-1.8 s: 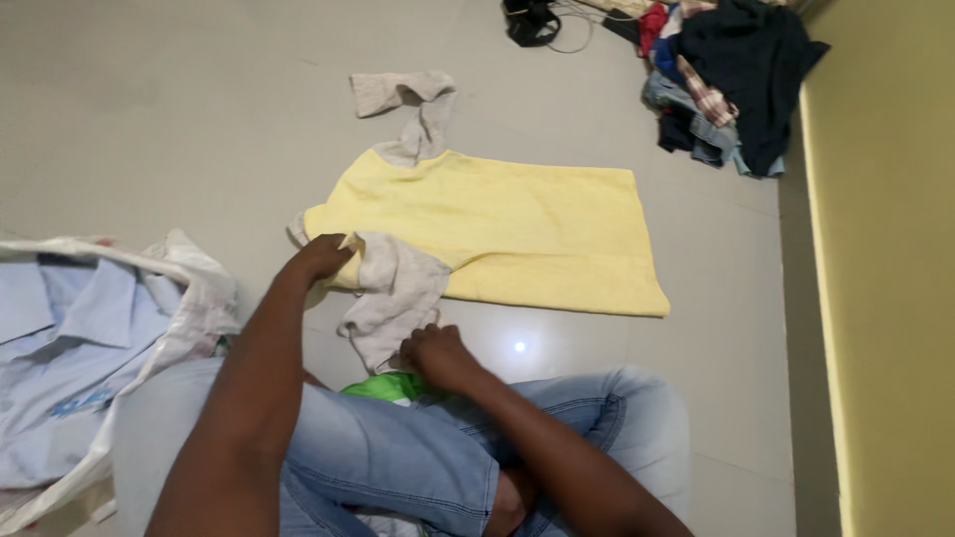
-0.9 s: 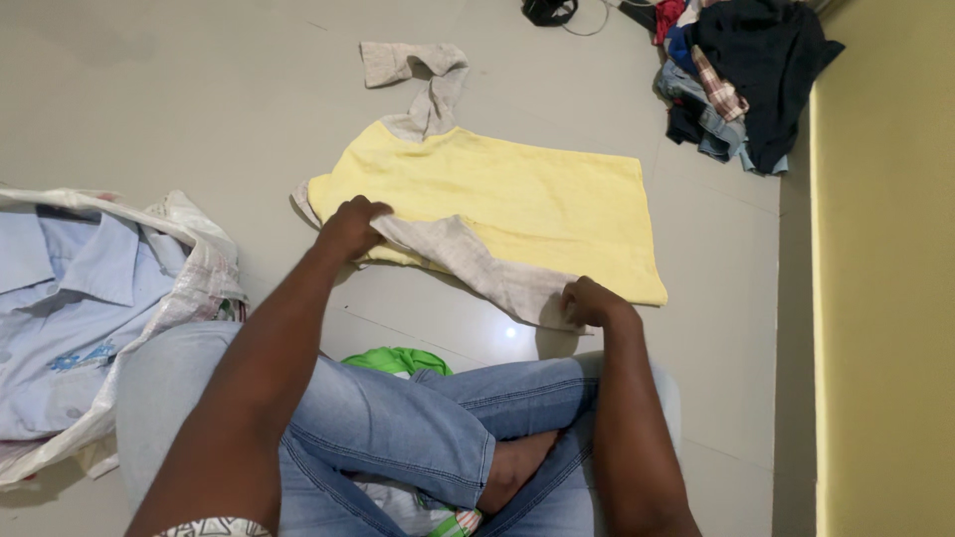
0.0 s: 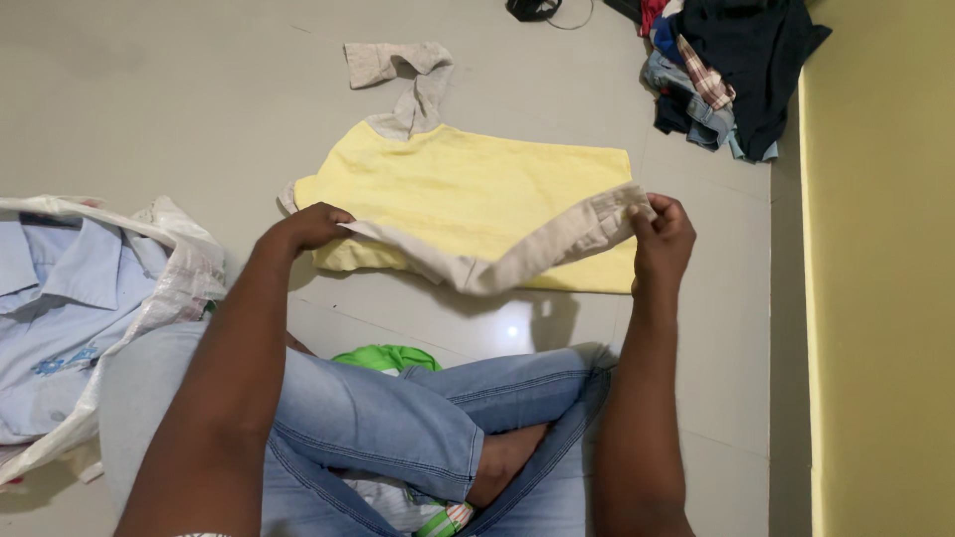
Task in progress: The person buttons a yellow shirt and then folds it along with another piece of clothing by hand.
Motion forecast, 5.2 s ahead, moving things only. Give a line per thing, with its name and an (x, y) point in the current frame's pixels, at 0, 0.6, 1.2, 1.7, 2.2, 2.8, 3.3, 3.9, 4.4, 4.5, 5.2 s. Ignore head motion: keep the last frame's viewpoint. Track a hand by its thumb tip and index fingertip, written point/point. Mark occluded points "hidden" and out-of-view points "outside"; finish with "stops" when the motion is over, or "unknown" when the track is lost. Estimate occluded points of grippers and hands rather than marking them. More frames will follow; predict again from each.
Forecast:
left hand: (349, 238)/(356, 234) (354, 229)/(348, 227) (358, 226)/(348, 225) (357, 256)/(344, 239) (344, 265)/(337, 253) (441, 224)/(428, 207) (387, 187)/(378, 175) (335, 230)/(328, 225) (365, 244)/(340, 252) (363, 256)/(348, 248) (355, 241)/(344, 231)
right hand: (628, 212)/(637, 201) (613, 197)/(617, 176) (623, 99)/(608, 80) (608, 260)/(611, 249) (619, 263)/(617, 246) (578, 283)/(575, 256) (573, 287)/(575, 255) (536, 301)/(537, 263) (511, 252)/(510, 247) (502, 249)/(500, 243) (445, 207)/(450, 196)

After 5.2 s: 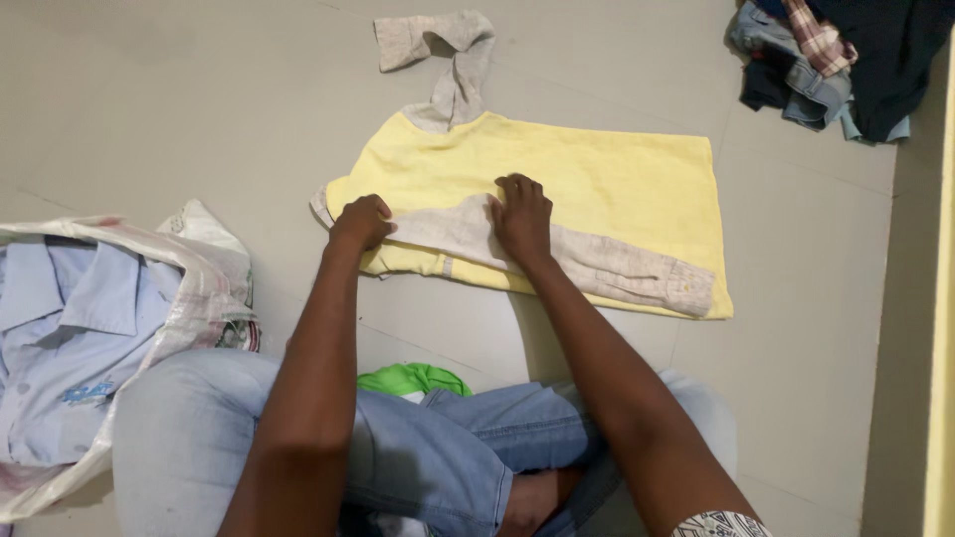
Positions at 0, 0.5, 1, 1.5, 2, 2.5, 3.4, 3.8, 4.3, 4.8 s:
yellow shirt with grey sleeves: (522, 209) (525, 218) (524, 217) (516, 221) (537, 235) (529, 237) (535, 242) (524, 232) (532, 239) (521, 238)
left hand: (397, 235)/(385, 223) (446, 247)/(406, 212) (437, 247)/(407, 212) (469, 269)/(444, 225) (479, 271)/(455, 227) (472, 274)/(447, 230) (473, 279)/(447, 239) (469, 270)/(442, 232) (421, 289)/(417, 252) (426, 276)/(417, 242)
right hand: (491, 199)/(496, 186) (463, 264)/(473, 217) (492, 265)/(503, 224) (673, 280)/(683, 260) (681, 280)/(688, 266) (608, 292)/(628, 283) (577, 300)/(578, 281) (589, 303)/(591, 285) (624, 268)/(631, 266) (626, 257)/(636, 262)

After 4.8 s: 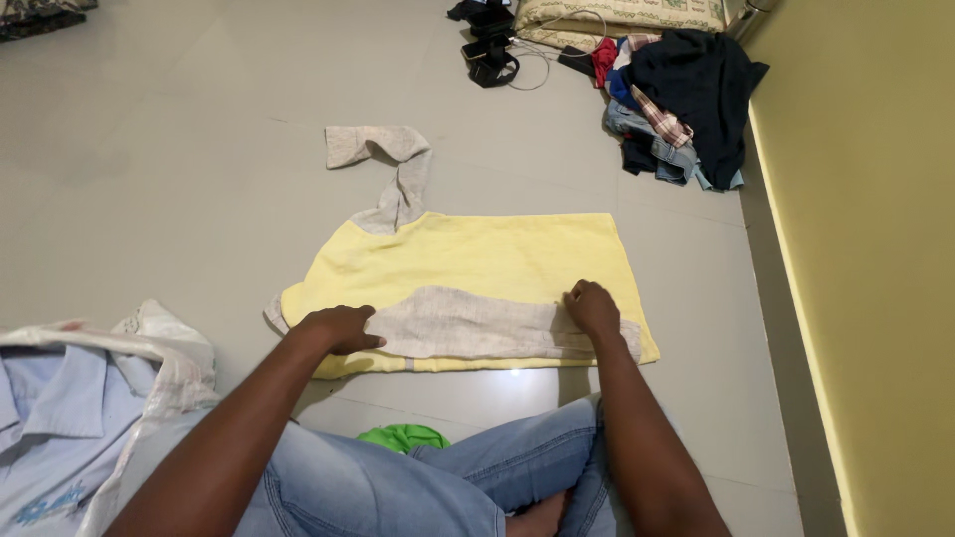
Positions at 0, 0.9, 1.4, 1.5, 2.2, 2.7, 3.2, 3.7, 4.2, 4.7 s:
yellow shirt with grey sleeves: (469, 292) (466, 325) (461, 320) (459, 320) (467, 339) (470, 349) (466, 347) (466, 339) (472, 320) (475, 313)
left hand: (383, 339)/(371, 309) (354, 295)/(340, 278) (386, 252)/(366, 240) (381, 244)/(357, 247) (337, 283)/(331, 276) (309, 307)/(308, 311) (333, 304)/(301, 282) (348, 312)/(324, 284) (337, 283)/(304, 270) (337, 270)/(310, 257)
right hand: (564, 298)/(573, 301) (605, 280)/(611, 284) (590, 247)/(583, 223) (594, 250)/(587, 243) (636, 302)/(628, 299) (616, 351)/(626, 345) (580, 345)/(597, 313) (585, 319)/(601, 311) (643, 277)/(653, 285) (641, 267)/(651, 277)

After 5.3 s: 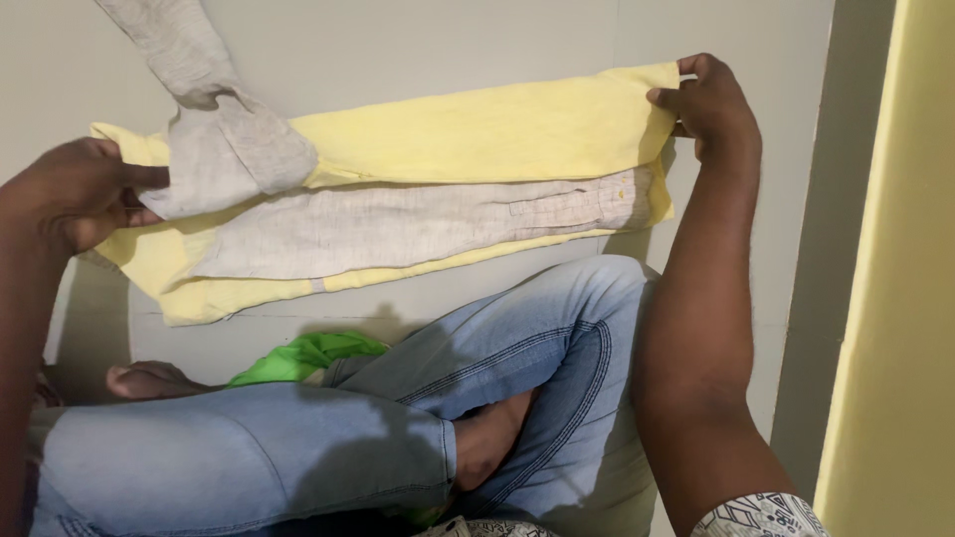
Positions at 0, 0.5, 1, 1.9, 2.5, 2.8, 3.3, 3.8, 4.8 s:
yellow shirt with grey sleeves: (400, 194) (396, 192) (402, 192) (365, 182) (370, 178) (390, 184) (397, 184) stops
left hand: (165, 171)/(165, 169) (166, 191)/(171, 192) (204, 168)/(126, 120) (287, 198)/(214, 137) (282, 191)/(214, 138) (297, 195)/(231, 141) (203, 137)/(95, 118) (174, 153)/(121, 110) (191, 193)/(155, 186)
right hand: (650, 91)/(670, 73) (636, 118)/(659, 88) (593, 130)/(619, 118) (581, 96)/(626, 48) (529, 135)/(538, 86) (528, 147)/(553, 97) (438, 222)/(449, 156) (432, 219)/(442, 173) (429, 202)/(435, 167)

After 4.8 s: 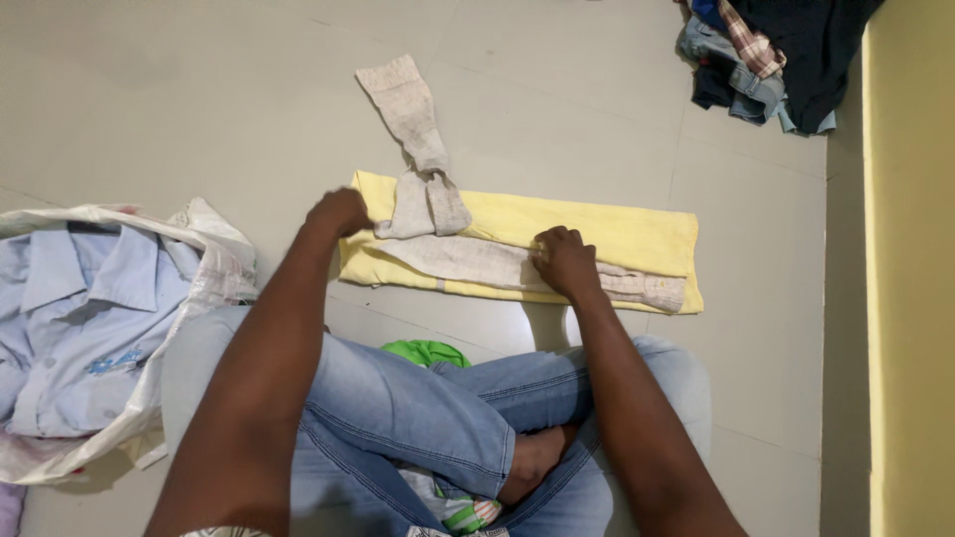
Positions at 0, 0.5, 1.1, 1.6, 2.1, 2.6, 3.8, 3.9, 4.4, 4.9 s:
yellow shirt with grey sleeves: (510, 246) (509, 245) (507, 240) (506, 239) (500, 244) (493, 243) (501, 261) (498, 265) (506, 267) (509, 268)
left hand: (378, 223)/(356, 215) (380, 262)/(356, 256) (392, 246)/(350, 200) (384, 235)/(368, 207) (392, 233)/(371, 203) (441, 266)/(430, 227) (413, 225)/(392, 215) (407, 222)/(384, 216) (398, 147)/(375, 144) (409, 106)/(402, 97)
right hand: (533, 258)/(540, 238) (537, 256)/(540, 243) (515, 249)/(502, 223) (517, 253)/(503, 238) (520, 261)/(509, 245) (622, 263)/(629, 263) (497, 293)/(502, 270) (489, 295)/(490, 266) (475, 298)/(472, 248) (474, 281)/(478, 252)

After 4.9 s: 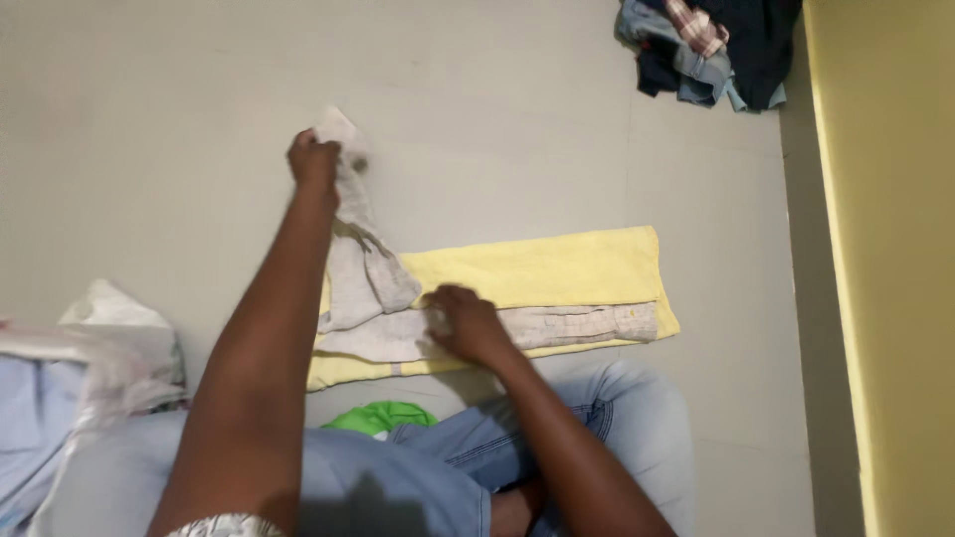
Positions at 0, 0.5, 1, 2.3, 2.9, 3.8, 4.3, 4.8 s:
yellow shirt with grey sleeves: (470, 303) (458, 305) (455, 298) (447, 302) (448, 318) (461, 310) (449, 295) (448, 297)
left hand: (333, 144)/(323, 134) (365, 310)/(356, 281) (362, 289)/(349, 258) (348, 270)/(348, 261) (323, 270)/(329, 254) (324, 280)/(332, 272) (336, 263)/(322, 246) (417, 323)/(422, 307)
right hand: (429, 335)/(429, 300) (549, 252)/(546, 266) (488, 311)/(496, 278) (619, 235)/(589, 231) (655, 223)/(647, 228) (652, 291)/(620, 283) (637, 242)/(637, 242) (621, 255)/(640, 248)

